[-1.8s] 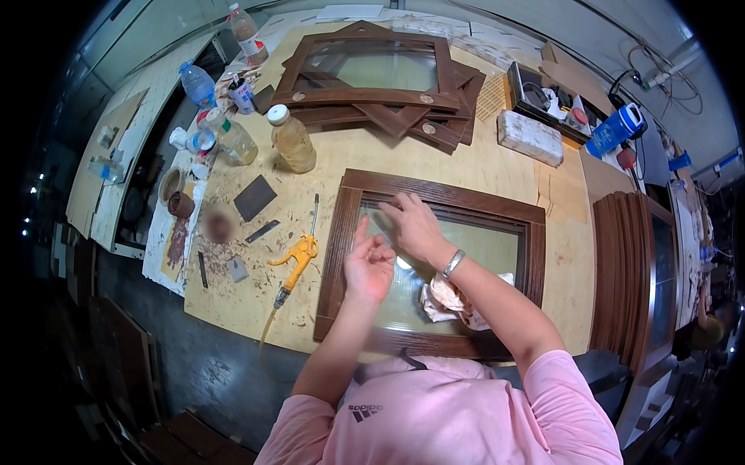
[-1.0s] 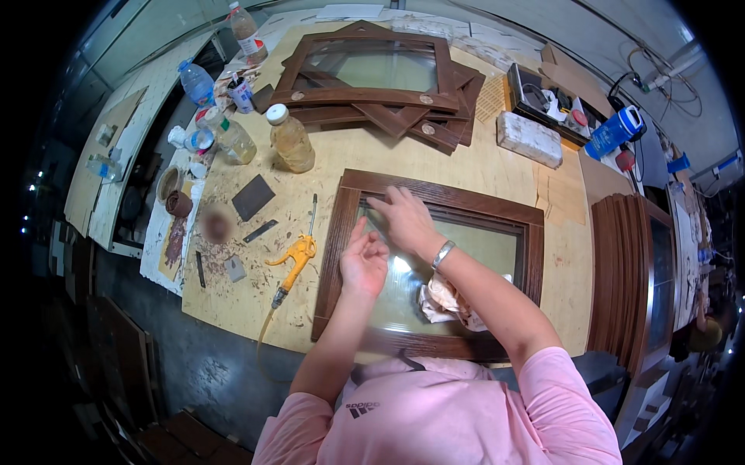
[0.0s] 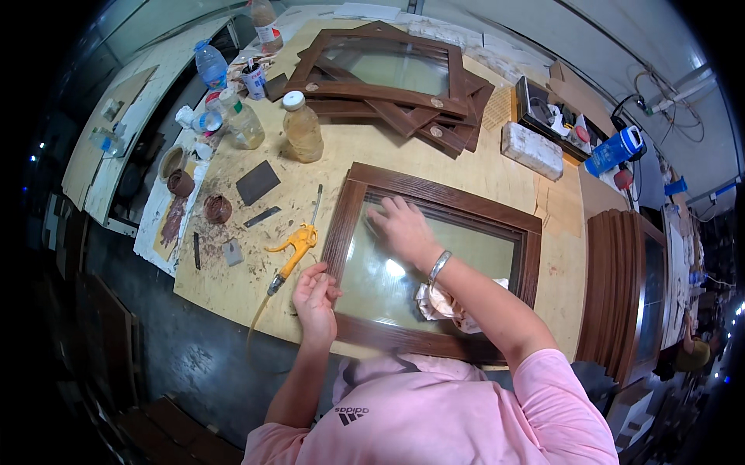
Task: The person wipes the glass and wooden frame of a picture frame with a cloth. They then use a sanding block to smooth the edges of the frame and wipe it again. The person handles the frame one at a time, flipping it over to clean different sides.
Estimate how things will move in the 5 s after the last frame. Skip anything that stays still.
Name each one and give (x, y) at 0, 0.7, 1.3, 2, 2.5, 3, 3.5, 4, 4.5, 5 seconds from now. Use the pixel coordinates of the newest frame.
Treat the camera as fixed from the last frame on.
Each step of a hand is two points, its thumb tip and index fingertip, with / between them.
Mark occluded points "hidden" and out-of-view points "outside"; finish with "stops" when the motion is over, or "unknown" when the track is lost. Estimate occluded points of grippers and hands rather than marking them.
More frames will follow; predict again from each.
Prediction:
wooden frame with glass pane: (428, 260) (427, 262) (431, 268) (478, 246) (477, 269) (483, 273) (485, 279) (485, 271) (494, 266) (491, 288)
stained white cloth: (452, 303) (487, 328) (433, 329) (327, 233) (577, 278) (526, 238) (500, 233) (393, 204) (364, 203) (364, 203)
thin dark metal scraper blade: (261, 216) (261, 216) (261, 216) (261, 216) (261, 216) (261, 216) (261, 216) (261, 216) (271, 210) (273, 190)
left hand: (324, 275)/(322, 263) (465, 316)/(479, 301) (427, 297)/(432, 291) (316, 193)/(324, 192) (558, 320)/(577, 316) (564, 281)/(583, 278) (557, 267)/(557, 259) (339, 222)/(338, 204) (260, 216)/(260, 204) (268, 204)/(269, 198)
right hand: (387, 228)/(372, 210) (516, 280)/(537, 267) (520, 292)/(524, 291) (607, 304)/(587, 312) (588, 317)/(573, 335) (584, 329)/(570, 349) (585, 333)/(572, 348) (593, 333)/(581, 329) (606, 336)/(595, 337) (596, 350)/(590, 342)

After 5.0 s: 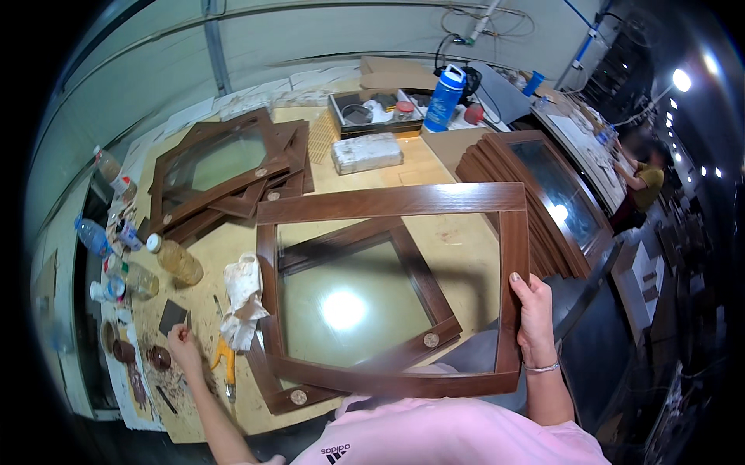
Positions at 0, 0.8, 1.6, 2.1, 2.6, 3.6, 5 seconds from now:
wooden frame with glass pane: (391, 291) (397, 283) (399, 298) (397, 300) (377, 276) (397, 324) (400, 301)
thin dark metal scraper blade: (186, 321) hidden (258, 277) (283, 255) (216, 254) (201, 332) hidden
left hand: (191, 334)/(189, 329) (403, 232)/(418, 222) (252, 290)/(252, 287) (288, 268)/(288, 268) (212, 252)/(216, 250) (192, 334)/(200, 326) (430, 366)/(443, 361)
right hand: (513, 275)/(504, 273) (508, 278)/(501, 280) (494, 286)/(489, 288) (492, 286)/(487, 289) (488, 274)/(492, 271) (471, 279)/(488, 269) (473, 269)/(493, 252)

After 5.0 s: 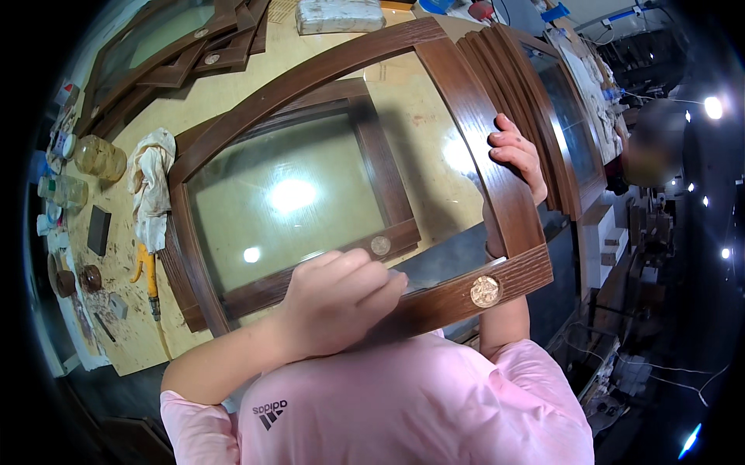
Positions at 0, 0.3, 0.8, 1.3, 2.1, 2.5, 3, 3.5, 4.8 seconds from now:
wooden frame with glass pane: (343, 192) (341, 196) (347, 193) (323, 208) (366, 190) (395, 190) (405, 197) (384, 198) (369, 197)
stained white cloth: (151, 186) (151, 186) (151, 186) (151, 186) (175, 124) (162, 156) (360, 151) (250, 236) (377, 200)
thin dark metal scraper blade: hidden (435, 277) (450, 278) (127, 245) (108, 280) stops
left hand: (375, 293)/(393, 290) (389, 285)/(409, 280) (412, 285)/(428, 275) (132, 262)/(129, 240) (202, 131)/(206, 115) (148, 169)/(153, 154) (305, 122)/(323, 81) (248, 286)/(261, 270) (362, 281)/(403, 278)
right hand: (456, 166)/(491, 150) (456, 168)/(488, 152) (457, 173)/(487, 157) (481, 175)/(490, 161) (486, 173)/(492, 158) (479, 176)/(482, 164) (479, 186)/(484, 171) (476, 188)/(486, 176) (469, 199)/(478, 187)

